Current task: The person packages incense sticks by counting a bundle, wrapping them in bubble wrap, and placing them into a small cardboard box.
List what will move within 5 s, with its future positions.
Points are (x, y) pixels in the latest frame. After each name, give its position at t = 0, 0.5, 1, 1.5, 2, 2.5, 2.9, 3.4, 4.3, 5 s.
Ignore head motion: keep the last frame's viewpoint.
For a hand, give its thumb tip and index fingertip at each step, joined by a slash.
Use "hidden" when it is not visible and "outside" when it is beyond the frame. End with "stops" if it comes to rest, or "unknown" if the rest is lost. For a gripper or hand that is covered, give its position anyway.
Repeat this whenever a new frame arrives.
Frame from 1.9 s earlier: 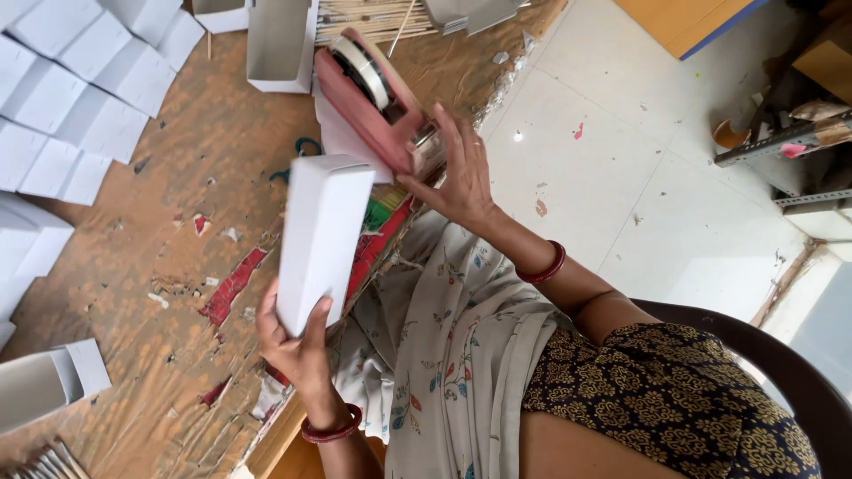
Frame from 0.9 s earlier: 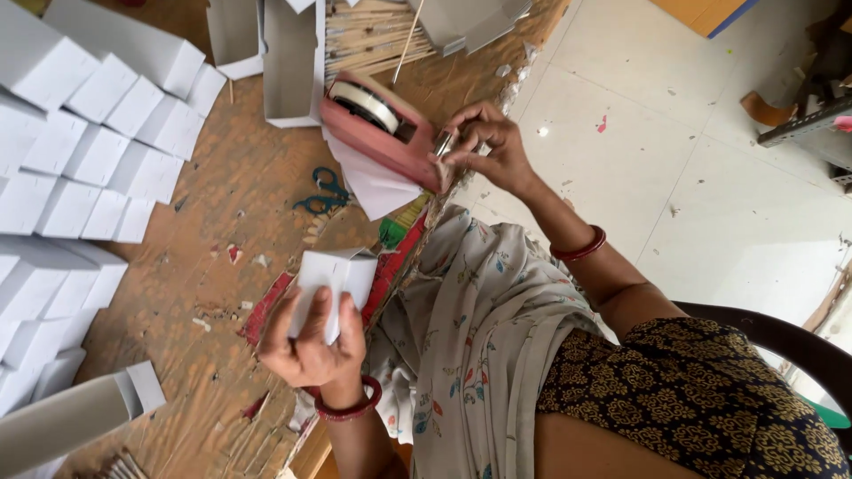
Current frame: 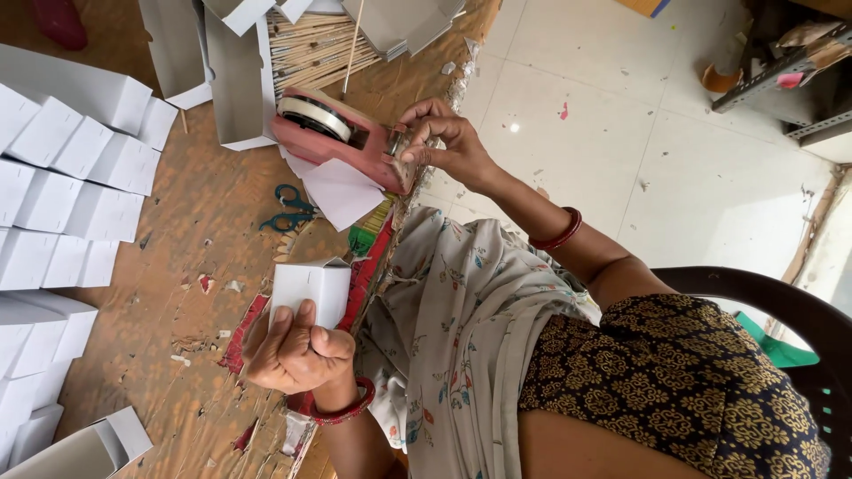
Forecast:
long white closed box: (309, 298) (314, 311) (324, 299) (309, 318) (349, 262) (350, 260) (363, 258) (350, 255) (59, 102) hidden
left hand: (317, 330)/(302, 308) (342, 360)/(315, 349) (362, 356)/(336, 311) (309, 352)/(235, 368) (347, 308)/(335, 319) (350, 313)/(340, 311) (369, 316)/(358, 326) (356, 314)/(319, 293) (242, 451)/(207, 466) outside
right hand: (404, 160)/(412, 155) (406, 209)/(414, 199) (354, 294)/(377, 292) (356, 300)/(289, 286) (397, 139)/(401, 119) (412, 142)/(420, 140) (421, 229)/(424, 230) (371, 273)/(374, 288) (126, 109)/(83, 38) unknown

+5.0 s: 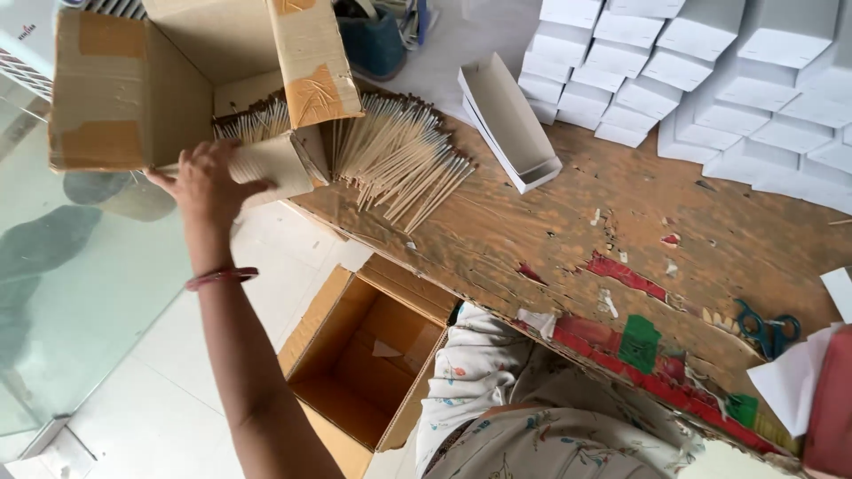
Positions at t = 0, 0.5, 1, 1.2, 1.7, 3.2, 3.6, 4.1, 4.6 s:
large brown cardboard carton: (206, 87) (323, 170) (598, 237) (599, 239) (658, 281) (633, 293) (639, 276) (634, 283) (650, 283)
bundle of thin wooden sticks with dark tips: (253, 125) (335, 183) (585, 238) (578, 254) hidden (606, 301) (601, 304) (600, 332) (629, 327)
left hand: (274, 181)/(227, 137) (337, 278)/(338, 272) (482, 304)/(507, 303) (493, 309)/(516, 308) (530, 354)/(557, 356) (502, 325)/(522, 313) (517, 304)/(545, 320) (527, 295)/(544, 297) (539, 273)/(579, 290)

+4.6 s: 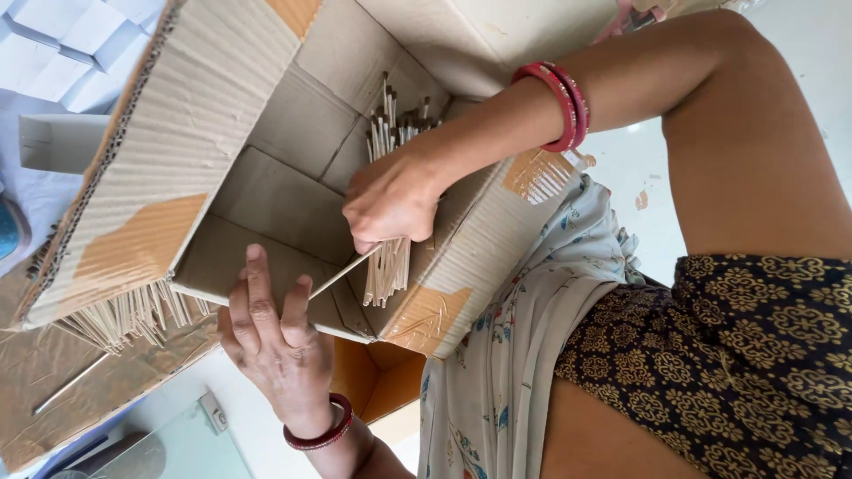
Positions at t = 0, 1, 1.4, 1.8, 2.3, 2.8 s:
large brown cardboard carton: (333, 180) (370, 179) (366, 178) (357, 175) (356, 178) (367, 174)
bundle of thin wooden sticks with dark tips: (393, 197) (409, 141) (401, 144) (400, 150) (398, 184) (415, 182)
left hand: (284, 295)/(298, 280) (397, 293)/(408, 288) (393, 287)/(403, 283) (392, 287)/(401, 288) (386, 293)/(397, 290) (390, 297)/(396, 293)
right hand: (408, 224)/(392, 224) (414, 185)/(407, 174) (409, 184)/(396, 174) (422, 206)/(410, 186) (420, 223)/(396, 222) (436, 225)/(409, 226)

